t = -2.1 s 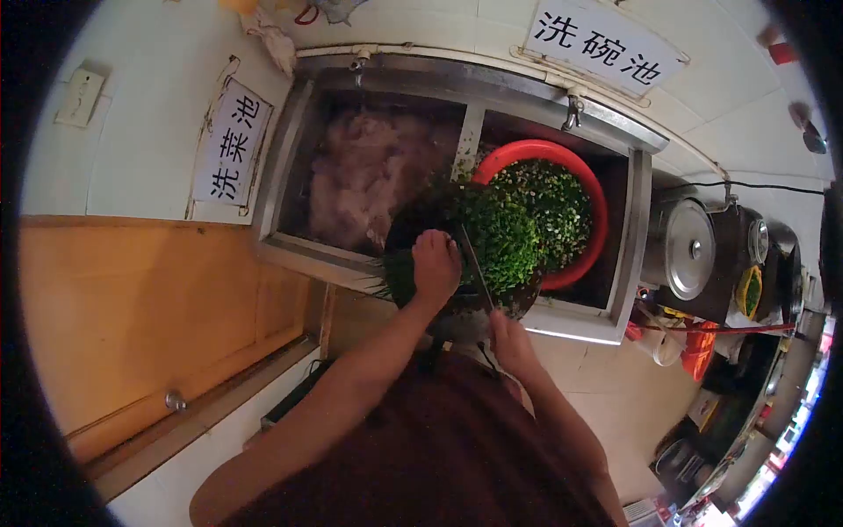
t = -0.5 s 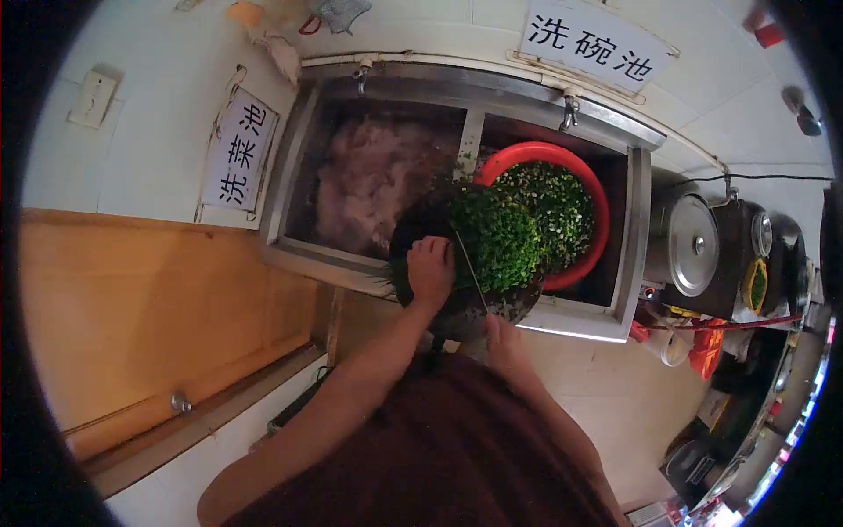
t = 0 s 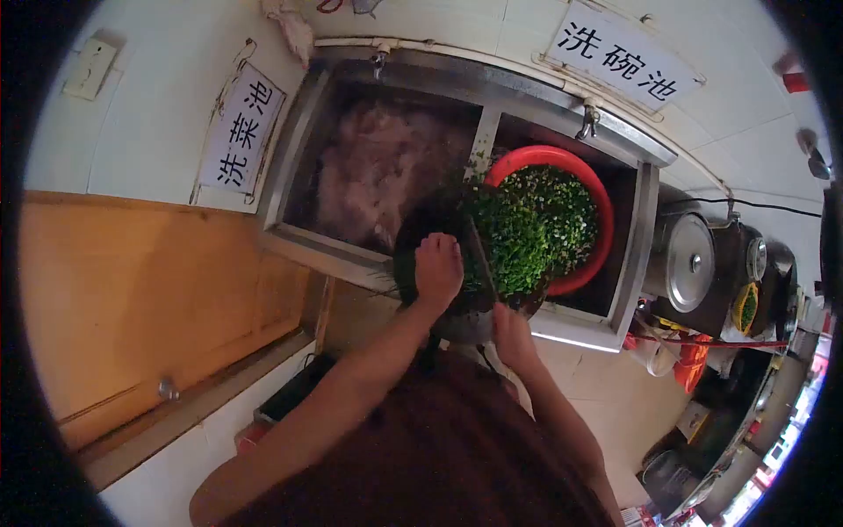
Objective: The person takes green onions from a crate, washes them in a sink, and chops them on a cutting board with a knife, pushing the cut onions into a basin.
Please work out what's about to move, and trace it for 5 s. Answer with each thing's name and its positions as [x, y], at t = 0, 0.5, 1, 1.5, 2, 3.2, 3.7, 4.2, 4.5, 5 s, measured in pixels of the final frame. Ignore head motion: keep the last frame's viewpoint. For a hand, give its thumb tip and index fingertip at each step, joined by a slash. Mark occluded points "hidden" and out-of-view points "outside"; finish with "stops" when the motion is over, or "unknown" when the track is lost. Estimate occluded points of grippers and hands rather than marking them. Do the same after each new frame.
kitchen cleaver: [483, 262] [481, 241] [464, 270] [462, 275] [520, 224] [517, 274] [580, 249] [560, 276] [582, 285] [599, 290]
bunch of green onions: [421, 274] [422, 273] [419, 275] [420, 274] [418, 276] [423, 276] [452, 262] [471, 261] stops
pile of chopped green onions: [515, 241] [515, 241] [515, 241] [515, 241] [534, 231] [531, 218] stops
left hand: [456, 251]/[452, 244] [457, 248]/[452, 243] [449, 254]/[445, 249] [443, 253]/[440, 246] [449, 251]/[443, 248] [453, 250]/[449, 248] [484, 242]/[479, 240] [501, 224]/[498, 219] [552, 220]/[552, 199] [521, 202]/[516, 189]
right hand: [497, 307]/[492, 326] [492, 282]/[487, 309] [476, 309]/[477, 323] [472, 309]/[473, 322] [522, 263]/[517, 286] [541, 305]/[535, 311] [587, 284]/[580, 304] [569, 318]/[568, 323] [579, 328]/[572, 334] [590, 319]/[578, 330]

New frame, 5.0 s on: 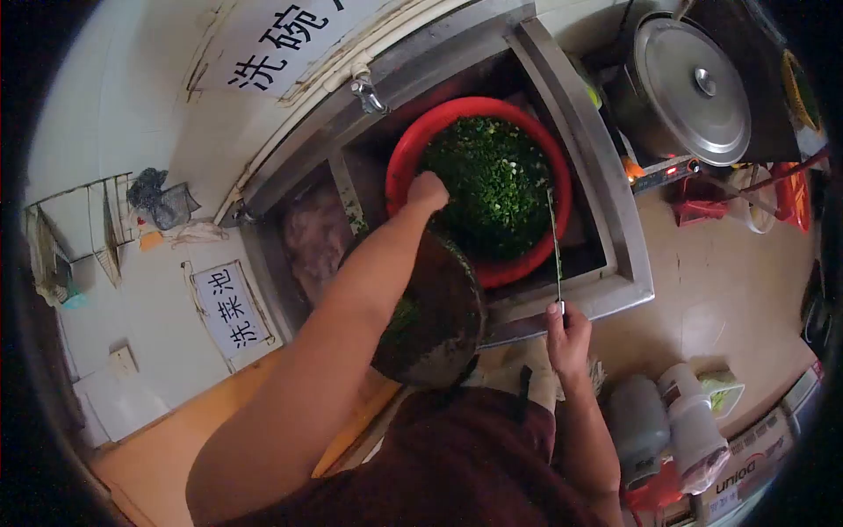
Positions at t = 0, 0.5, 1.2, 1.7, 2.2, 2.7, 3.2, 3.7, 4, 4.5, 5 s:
kitchen cleaver: [556, 250] [559, 244] [556, 246] [564, 253] [574, 252] [575, 252] [569, 252] [557, 246] [562, 248] [554, 245] [394, 265]
left hand: [439, 195]/[430, 183] [447, 211]/[435, 202] [422, 207]/[427, 195] [447, 224]/[465, 227] [422, 205]/[437, 204] [432, 187]/[434, 161] [445, 205]/[443, 195] [442, 205]/[432, 199] [400, 190]/[395, 186] [387, 331]/[378, 309] [384, 335]/[363, 301]
right hand: [552, 304]/[552, 318] [548, 294]/[550, 314] [540, 295]/[547, 312] [538, 298]/[546, 314] [539, 295]/[544, 309] [539, 297]/[544, 306] [537, 299]/[546, 311] [532, 302]/[547, 315] [533, 297]/[542, 311] [533, 295]/[540, 308] [422, 301]/[442, 302]

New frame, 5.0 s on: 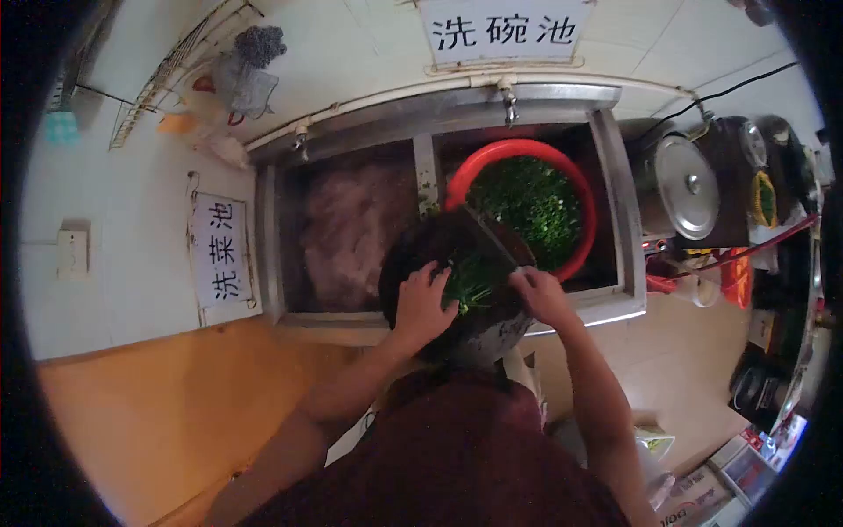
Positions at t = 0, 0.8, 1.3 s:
kitchen cleaver: [493, 240] [547, 251] [525, 261]
bunch of green onions: [466, 283] [483, 281] [483, 297]
left hand: [455, 306]/[445, 268] [486, 297]/[476, 259] [445, 274]/[439, 281]
right hand: [518, 272]/[522, 280] [570, 283]/[571, 289] [567, 290]/[574, 287]

